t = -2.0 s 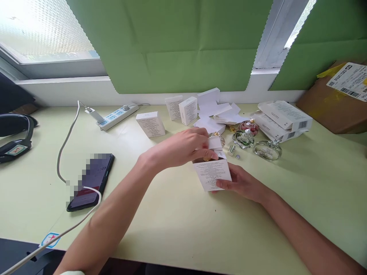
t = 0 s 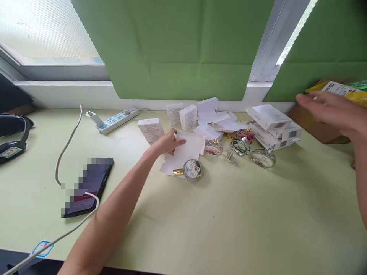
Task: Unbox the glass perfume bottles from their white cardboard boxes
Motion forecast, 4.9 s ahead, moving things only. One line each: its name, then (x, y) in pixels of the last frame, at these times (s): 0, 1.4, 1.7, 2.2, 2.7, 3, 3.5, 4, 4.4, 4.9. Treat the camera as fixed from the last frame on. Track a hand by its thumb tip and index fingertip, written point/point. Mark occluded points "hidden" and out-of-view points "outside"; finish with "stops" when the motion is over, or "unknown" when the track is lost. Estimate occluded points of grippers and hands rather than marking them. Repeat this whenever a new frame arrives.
white perfume box: (268, 117) (242, 122) stops
white cardboard insert: (186, 150) (205, 96) stops
round glass perfume bottle: (193, 169) (221, 193) (222, 191) (221, 180) (221, 180) (219, 182) (223, 169) (227, 163) (230, 162) (230, 162)
gold bottle cap: (178, 172) (212, 176) (217, 175) (184, 137) (194, 142) stops
white perfume box: (151, 130) (151, 130) (151, 130) (151, 130) (151, 130) (151, 130) (151, 130) (155, 131) (154, 131) (203, 170)
left hand: (187, 141)/(179, 138) (203, 152)/(207, 144) (217, 177)/(218, 180) (189, 141)/(186, 140) (202, 163)/(200, 162) (202, 160)/(196, 160) (196, 146)/(189, 148) (157, 126)/(153, 117) (155, 126)/(150, 122) (199, 160)/(201, 155)
right hand: (307, 95)/(303, 109) (220, 200)/(205, 185) (217, 193)/(207, 189) (216, 180)/(208, 168) (216, 187)/(208, 169) (216, 189)/(211, 175) (220, 173)/(220, 162) (226, 165)/(228, 157) (229, 171)/(244, 162) (211, 191)/(210, 165)

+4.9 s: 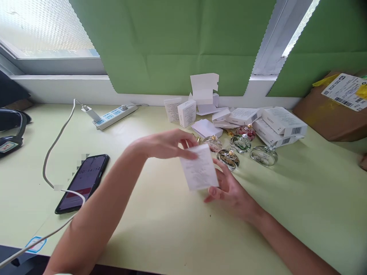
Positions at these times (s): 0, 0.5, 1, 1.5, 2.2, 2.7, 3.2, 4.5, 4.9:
white perfume box: (199, 167) (206, 186) (205, 192) (206, 193) (205, 189) (206, 182) (210, 173) (215, 170) (214, 171)
gold bottle cap: hidden hidden hidden hidden (197, 176) (199, 165) (202, 167) (210, 159) (207, 159)
left hand: (195, 156)/(198, 152) (200, 164)/(212, 160) (199, 174)/(212, 166) (204, 175)/(214, 169) (198, 164)/(216, 159) (199, 164)/(198, 165) (194, 166)/(196, 158) (206, 156)/(213, 151) (211, 160)/(215, 150)
right hand: (207, 189)/(208, 163) (209, 192)/(201, 179) (210, 199)/(201, 183) (209, 200)/(199, 185) (210, 203)/(200, 186) (208, 193)/(201, 176) (207, 186)/(209, 165) (210, 179)/(213, 161) (209, 180)/(212, 163)

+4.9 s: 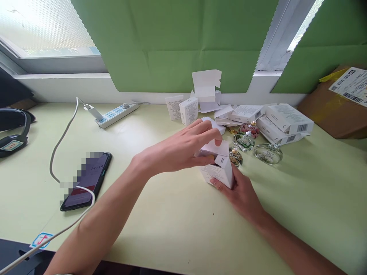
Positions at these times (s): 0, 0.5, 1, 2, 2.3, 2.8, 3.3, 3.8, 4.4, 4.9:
white perfume box: (217, 170) (217, 170) (209, 175) (209, 177) (209, 176) (214, 168) (219, 167) (224, 165) (229, 163) (225, 164)
gold bottle cap: (210, 157) (207, 158) (204, 158) (203, 160) (204, 159) (208, 160) (211, 159) (216, 155) (218, 152) (211, 152)
left hand: (215, 158)/(218, 148) (222, 157)/(219, 151) (205, 149)/(203, 154) (199, 156)/(201, 157) (198, 153)/(202, 155) (196, 150)/(193, 146) (201, 152)/(200, 151) (210, 152)/(211, 153) (215, 156)/(214, 152) (207, 148)/(207, 155)
right hand: (213, 178)/(215, 162) (212, 178)/(214, 163) (209, 185)/(206, 170) (209, 188)/(206, 171) (207, 187)/(206, 171) (211, 182)/(216, 161) (214, 181)/(225, 156) (219, 177)/(234, 151) (222, 176)/(237, 150) (220, 176)/(232, 152)

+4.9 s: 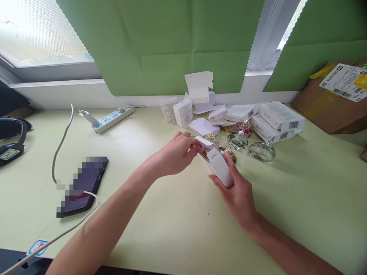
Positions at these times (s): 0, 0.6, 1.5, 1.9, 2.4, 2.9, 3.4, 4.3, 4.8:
white perfume box: (218, 164) (216, 160) (202, 177) (201, 177) (200, 178) (201, 181) (200, 182) (194, 181) (240, 207)
white cardboard insert: hidden hidden hidden hidden hidden hidden hidden (174, 170) (182, 170)
left hand: (199, 149)/(200, 156) (204, 144)/(204, 141) (198, 152)/(196, 156) (196, 154)/(198, 150) (193, 164)/(200, 168) (202, 170)/(209, 175) (193, 167)/(197, 173) (183, 166)/(184, 168) (172, 159)/(174, 162)
right hand: (213, 176)/(224, 152) (213, 173)/(224, 150) (203, 186)/(199, 169) (204, 187)/(200, 167) (203, 191)/(200, 166) (202, 193)/(198, 168) (204, 190)/(200, 163) (198, 198)/(205, 162) (253, 232)/(248, 187)

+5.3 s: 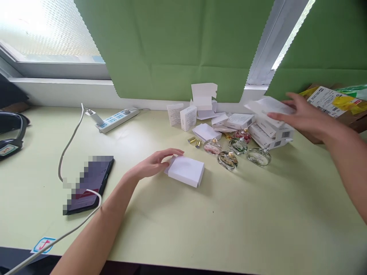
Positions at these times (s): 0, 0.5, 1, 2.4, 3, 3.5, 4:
white perfume box: (271, 111) (235, 114) stops
white cardboard insert: (186, 170) (185, 159) (174, 150) (216, 107) stops
round glass perfume bottle: hidden (190, 172) (197, 182) (214, 178) (214, 175) (220, 175) (215, 175)
gold bottle cap: hidden (176, 173) (181, 177) (191, 124) hidden hidden hidden
left hand: (172, 163)/(182, 156) (180, 151)/(178, 158) (167, 141)/(165, 146) (194, 131)/(195, 121) (210, 159)/(210, 165) (217, 160)/(207, 167) (182, 126)/(179, 121)
right hand: (278, 113)/(287, 89) (197, 194)/(189, 185) (198, 198)/(195, 160) (208, 177)/(201, 168) (208, 175)/(203, 172) (208, 173)/(207, 172) (208, 175)/(204, 164)

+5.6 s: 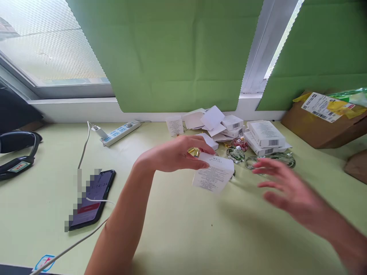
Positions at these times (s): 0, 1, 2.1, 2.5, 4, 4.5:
white perfume box: (213, 172) (208, 197) (205, 203) (204, 202) (208, 183) (208, 187)
left hand: (208, 167)/(217, 157) (206, 183)/(220, 177) (202, 201)/(216, 192) (202, 194)/(205, 184) (189, 171)/(197, 169) (211, 178)/(216, 173)

